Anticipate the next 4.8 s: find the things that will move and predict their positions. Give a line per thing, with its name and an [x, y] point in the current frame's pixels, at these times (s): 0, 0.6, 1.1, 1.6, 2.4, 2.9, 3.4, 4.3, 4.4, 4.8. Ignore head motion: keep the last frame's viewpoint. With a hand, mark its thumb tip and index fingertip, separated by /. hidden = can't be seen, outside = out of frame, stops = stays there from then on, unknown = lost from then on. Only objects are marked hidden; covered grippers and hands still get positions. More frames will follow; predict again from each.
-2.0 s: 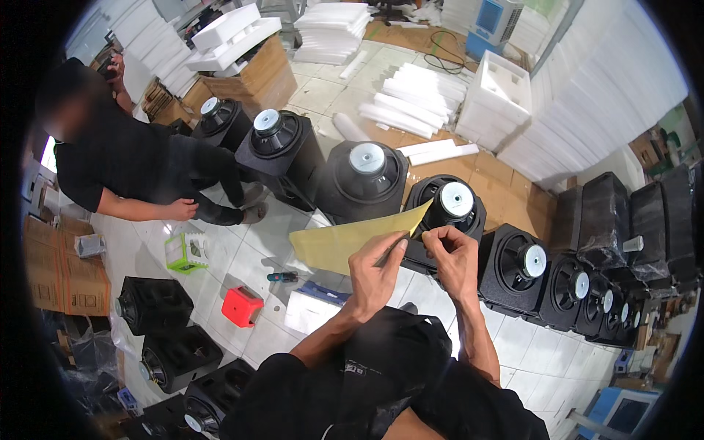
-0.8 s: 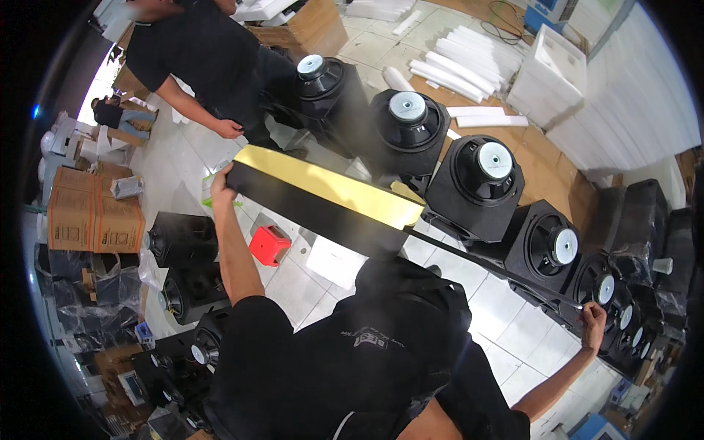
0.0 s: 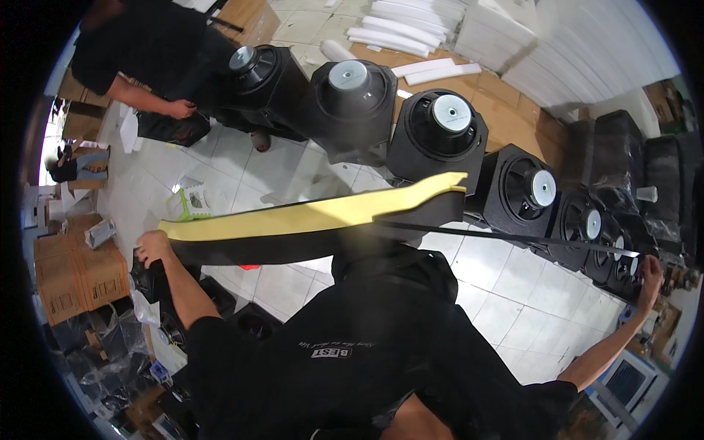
black foam tape sheet with yellow backing: [313, 228] [376, 205] [318, 203] [298, 199] [322, 176] stops
narrow black foam tape strip: [495, 235] [547, 264] [531, 290] [582, 302] [587, 274] hidden hidden [496, 224] [496, 221] [464, 190]
left hand: [149, 233]/[138, 239] [382, 217]/[375, 202] [321, 206]/[317, 188] [296, 198]/[293, 190] [407, 176]/[403, 160] [597, 274]/[606, 247] [570, 231]/[565, 215] [582, 117]/[581, 94] [560, 84]/[554, 56] outside
right hand: [647, 258]/[644, 259] [670, 326]/[666, 336] unknown

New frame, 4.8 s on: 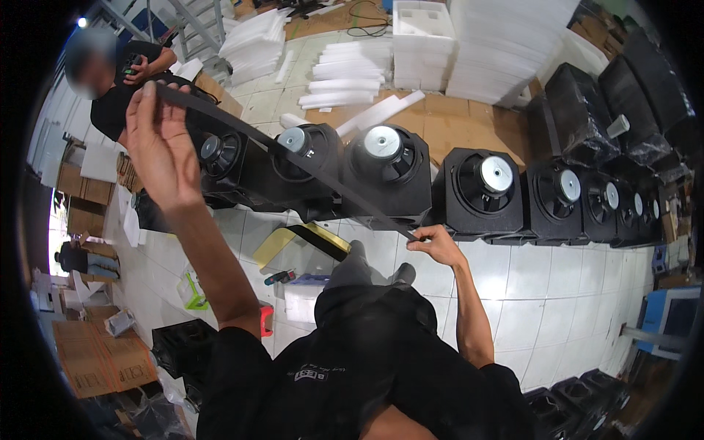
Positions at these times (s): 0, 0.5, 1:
narrow black foam tape strip: [352, 195] [331, 140] [383, 116]
left hand: [146, 91]/[147, 88] [193, 126]/[193, 123] [276, 156]/[273, 154]
right hand: [408, 248]/[411, 247] [505, 196]/[507, 197] [556, 85]/[559, 89]

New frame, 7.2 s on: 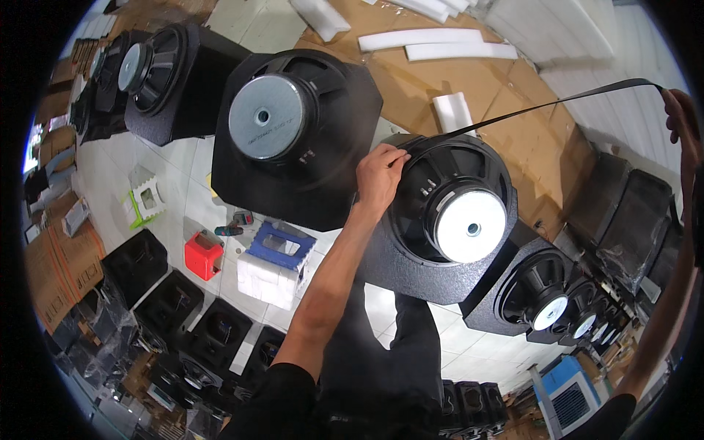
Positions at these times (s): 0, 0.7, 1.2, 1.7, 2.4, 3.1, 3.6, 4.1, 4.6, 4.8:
narrow black foam tape strip: [561, 101] [561, 137] [558, 166] [538, 190] [526, 216] [519, 240] [507, 258] [517, 258] [512, 246] [508, 246]
left hand: [404, 157]/[403, 152] [446, 141]/[445, 136] [470, 143]/[470, 138] [476, 146]/[477, 140] [494, 166]/[495, 162] [503, 172]/[502, 165] [510, 301]/[507, 307] [511, 325]/[513, 326] [507, 333]/[507, 332] [499, 332]/[498, 329]
right hand: [659, 90]/[657, 97] [629, 148]/[627, 154] [602, 185]/[600, 189] [568, 219]/[566, 223] [541, 240]/[537, 244] [522, 275]/[519, 277] [502, 326]/[499, 324] [526, 188]/[526, 182] [509, 178]/[510, 173] [509, 186]/[510, 182]

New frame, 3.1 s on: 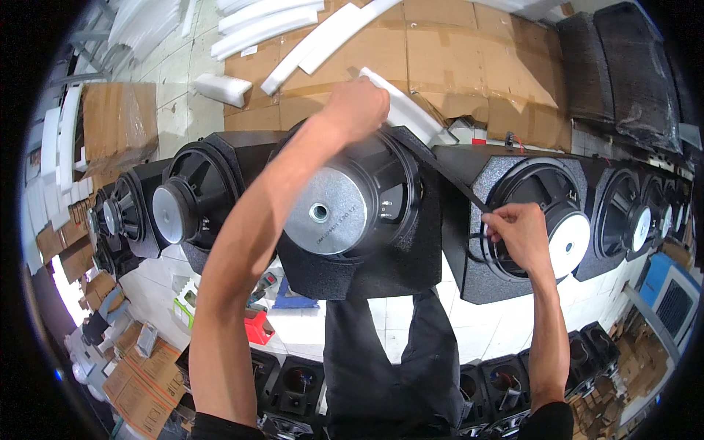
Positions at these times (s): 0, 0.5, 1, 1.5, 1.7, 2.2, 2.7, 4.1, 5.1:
narrow black foam tape strip: [453, 180] [462, 208] [459, 204] [450, 192] [448, 194] [441, 206] [433, 218] [405, 257] [361, 267]
left hand: [380, 122]/[376, 115] [492, 259]/[499, 265] [506, 289]/[517, 287] [503, 303]/[512, 298] [494, 304]/[501, 297] [469, 307]/[474, 302] [441, 329]/[445, 325] [354, 333]/[359, 333] [309, 290]/[314, 289]
right hand: [489, 219]/[491, 222] [498, 294]/[498, 291] [409, 120]/[411, 111] [403, 120]/[404, 114] [411, 129]/[413, 123] [427, 163]/[430, 158] [431, 183]/[437, 179] [425, 236]/[427, 239] [375, 261]/[376, 261]

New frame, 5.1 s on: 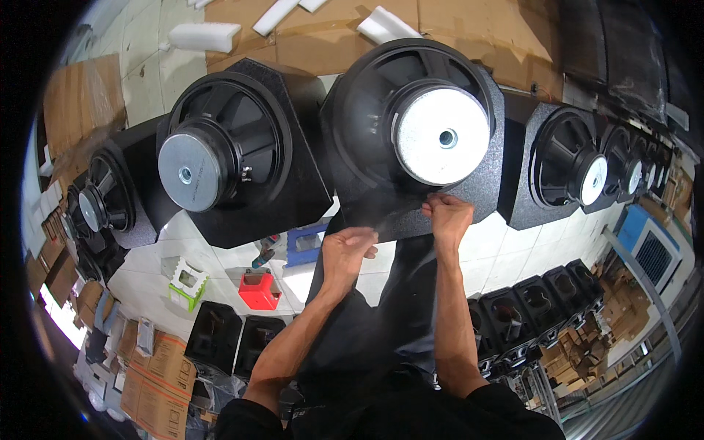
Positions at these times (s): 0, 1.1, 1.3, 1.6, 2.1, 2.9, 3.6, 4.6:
black foam tape sheet with yellow backing: [266, 249] [266, 249] [266, 249] [266, 249] [266, 249] [266, 249] [266, 249] [305, 152]
narrow black foam tape strip: [424, 202] [384, 195] [375, 192] [372, 189] [368, 184] [375, 189] hidden hidden
left hand: [374, 236]/[374, 234] [358, 194]/[355, 189] [359, 193]/[355, 187] [361, 184]/[358, 178] [360, 178]/[349, 169] [345, 171]/[335, 165] [408, 285]/[394, 277] [378, 284]/[362, 281]
right hand: [433, 195]/[431, 196] [403, 198]/[402, 199] [388, 195]/[387, 196] [382, 193]/[380, 194] [375, 189]/[377, 194] [382, 197]/[381, 211] [456, 261]/[462, 260] [336, 151]/[339, 154]

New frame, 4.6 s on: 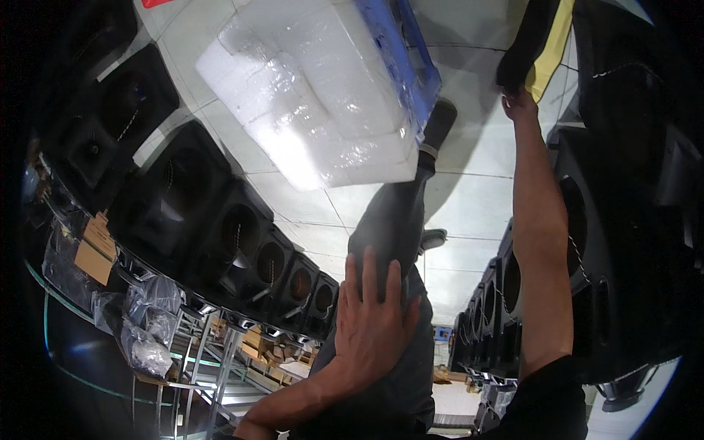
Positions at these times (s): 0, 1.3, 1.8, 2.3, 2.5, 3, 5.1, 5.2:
black foam tape sheet with yellow backing: [539, 38] outside outside outside outside outside outside outside
left hand: [414, 302]/[396, 259] outside outside outside/[451, 435] outside outside outside outside
right hand: [525, 80]/[517, 80] [427, 354]/[430, 352] [472, 390]/[480, 385] outside outside outside outside outside

